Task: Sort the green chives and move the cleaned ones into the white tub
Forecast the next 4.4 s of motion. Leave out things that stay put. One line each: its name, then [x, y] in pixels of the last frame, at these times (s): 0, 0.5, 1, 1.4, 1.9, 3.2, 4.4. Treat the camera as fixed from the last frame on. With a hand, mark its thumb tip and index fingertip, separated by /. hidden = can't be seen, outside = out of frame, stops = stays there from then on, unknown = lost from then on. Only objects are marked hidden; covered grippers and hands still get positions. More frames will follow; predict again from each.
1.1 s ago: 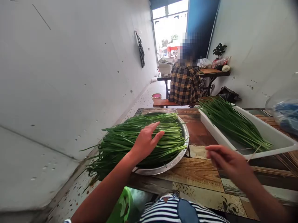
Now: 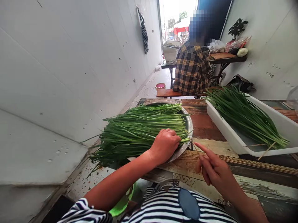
thin bamboo skewer: [202, 159] [199, 160] [198, 159] [197, 158] stops
small bunch of green chives: [144, 141] [146, 140] [146, 141] [146, 142] [146, 143] [161, 157] [162, 156]
left hand: [180, 142]/[179, 144] [180, 138]/[182, 138] [180, 138]/[182, 137] [180, 139]/[182, 139] [181, 141]/[185, 143] [180, 136]/[181, 135] [180, 136]/[182, 135]
right hand: [202, 157]/[194, 146] [202, 168]/[194, 155] [200, 167]/[193, 153] [200, 166]/[193, 154] [195, 158]/[187, 153] [197, 160]/[191, 157] [197, 161]/[192, 156]

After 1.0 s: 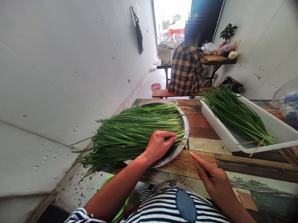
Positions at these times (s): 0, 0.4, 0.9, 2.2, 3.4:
small bunch of green chives: [142, 142] [142, 143] [142, 144] [158, 157] [158, 157]
left hand: [177, 138]/[179, 136] [177, 139]/[178, 138] [177, 141]/[181, 143] [176, 135]/[177, 135] [176, 136]/[178, 135]
right hand: [197, 166]/[189, 153] [196, 165]/[190, 153] [191, 158]/[184, 153] [193, 160]/[188, 156] [194, 160]/[188, 155]

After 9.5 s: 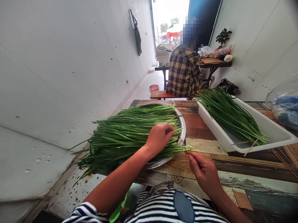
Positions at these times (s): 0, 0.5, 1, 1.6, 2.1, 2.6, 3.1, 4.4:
small bunch of green chives: [156, 154] [155, 154] [155, 154] [157, 154] [147, 147] [152, 155] stops
left hand: [174, 132]/[173, 133] [172, 132]/[172, 133] [173, 132]/[172, 133] [172, 133]/[173, 133] [176, 137]/[177, 138] [168, 139]/[169, 140] [172, 133]/[174, 136] [173, 131]/[175, 134]
right hand: [190, 157]/[185, 155] [190, 157]/[185, 154] [190, 157]/[185, 154] [191, 157]/[185, 153] [188, 152]/[182, 149] [188, 161]/[182, 158] [188, 158]/[182, 155] [188, 158]/[183, 155]

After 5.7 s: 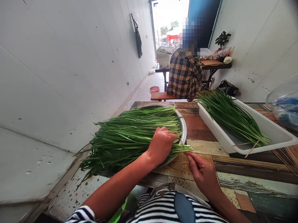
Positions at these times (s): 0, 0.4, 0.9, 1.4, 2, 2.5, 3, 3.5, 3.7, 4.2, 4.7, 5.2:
small bunch of green chives: [147, 152] [152, 155] [153, 154] [153, 154] [153, 154] [153, 154] [145, 149] [154, 154] stops
left hand: [176, 140]/[177, 145] [166, 134]/[168, 136] [172, 132]/[174, 134] [173, 132]/[174, 138] [173, 132]/[174, 138] [174, 132]/[174, 140] [176, 139]/[175, 147] [167, 136]/[165, 140] [168, 133]/[168, 137] [173, 134]/[176, 134] stops

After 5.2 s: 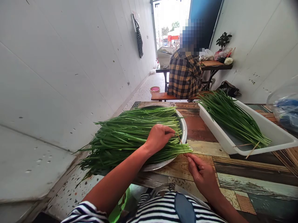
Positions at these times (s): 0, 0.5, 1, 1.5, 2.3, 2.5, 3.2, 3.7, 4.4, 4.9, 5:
small bunch of green chives: [154, 155] [154, 155] [153, 152] [153, 153] [153, 153] [153, 153] [146, 149] [153, 153] stops
left hand: [173, 134]/[177, 134] [174, 136]/[178, 135] [169, 132]/[169, 132] [172, 132]/[174, 131] [172, 132]/[173, 137] [172, 132]/[174, 137] [177, 139]/[181, 143] [168, 133]/[167, 133] [172, 131]/[174, 137] [173, 131]/[175, 135] [173, 131]/[175, 134]

